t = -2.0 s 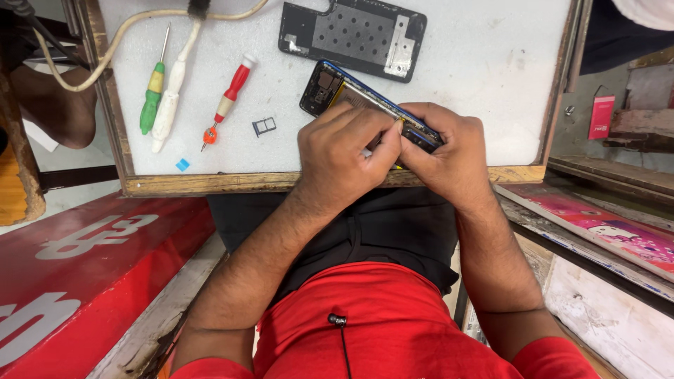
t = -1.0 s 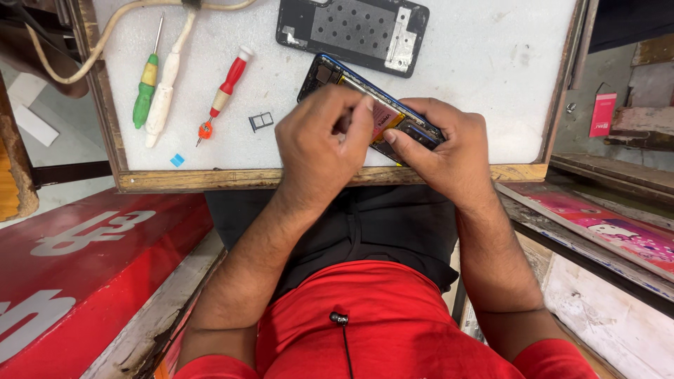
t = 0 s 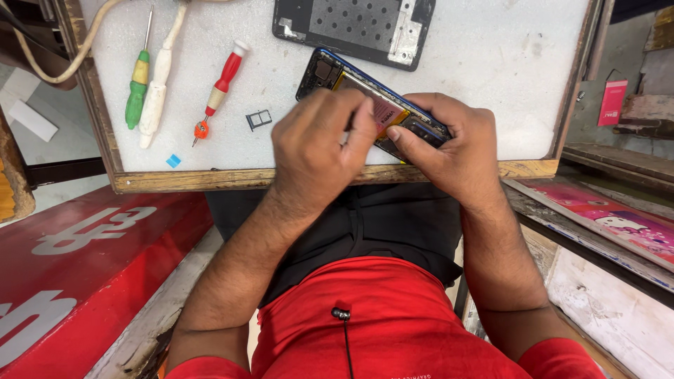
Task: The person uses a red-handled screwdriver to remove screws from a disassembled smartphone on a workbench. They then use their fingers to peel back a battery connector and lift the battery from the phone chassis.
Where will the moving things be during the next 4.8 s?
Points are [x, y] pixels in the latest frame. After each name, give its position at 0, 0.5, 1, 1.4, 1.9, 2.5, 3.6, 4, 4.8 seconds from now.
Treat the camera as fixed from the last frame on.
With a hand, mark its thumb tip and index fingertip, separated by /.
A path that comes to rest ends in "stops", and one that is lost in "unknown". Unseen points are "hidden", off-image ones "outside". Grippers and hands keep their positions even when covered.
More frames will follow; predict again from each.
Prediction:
left hand: [368, 101]/[360, 97] [380, 107]/[372, 101] [339, 75]/[331, 81] [323, 93]/[318, 78] [366, 105]/[358, 101] [368, 105]/[360, 108] [366, 101]/[357, 110] [366, 97]/[359, 104] [372, 94]/[362, 87]

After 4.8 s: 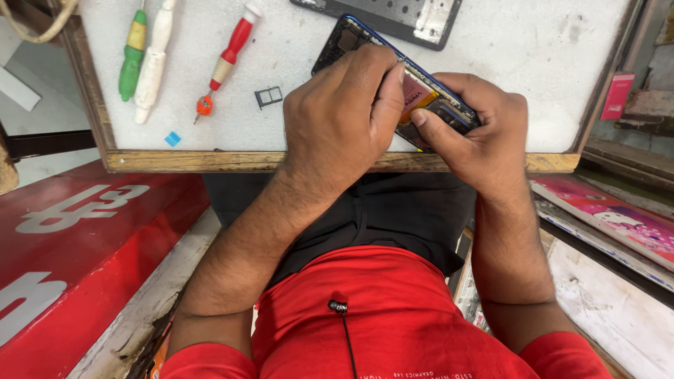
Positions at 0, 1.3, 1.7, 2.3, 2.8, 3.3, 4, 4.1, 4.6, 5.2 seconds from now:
opened blue smartphone with exposed battery: [396, 83] [398, 86] [395, 84] [392, 79] [395, 89] [407, 102] [411, 102] [410, 101] [410, 100] [423, 83]
left hand: [400, 71]/[389, 63] [371, 38]/[360, 47] [405, 79]/[392, 75] [402, 71]/[389, 73] [327, 58]/[320, 59] [264, 90]/[258, 85] [263, 92]/[253, 89] [279, 97]/[267, 92] [339, 84]/[360, 42] [292, 117]/[286, 96]
right hand: [414, 111]/[424, 82] [415, 112]/[426, 85] [414, 112]/[426, 85] [413, 109]/[424, 83] [420, 114]/[427, 90] [434, 118]/[433, 90] [436, 116]/[437, 82] [436, 116]/[437, 79] [431, 115]/[434, 77] [457, 106]/[464, 68]

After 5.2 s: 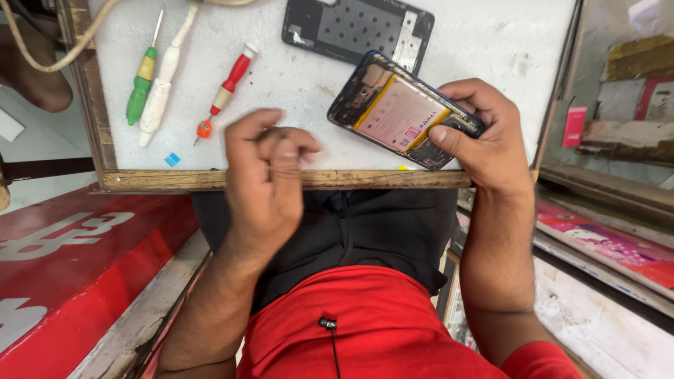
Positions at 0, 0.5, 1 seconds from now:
opened blue smartphone with exposed battery: [404, 112] [435, 99] [429, 98]
left hand: [288, 141]/[281, 123] [415, 106]/[407, 97] [427, 92]/[422, 81]
right hand: [435, 131]/[440, 99] [421, 122]/[414, 84] [472, 83]/[426, 67]

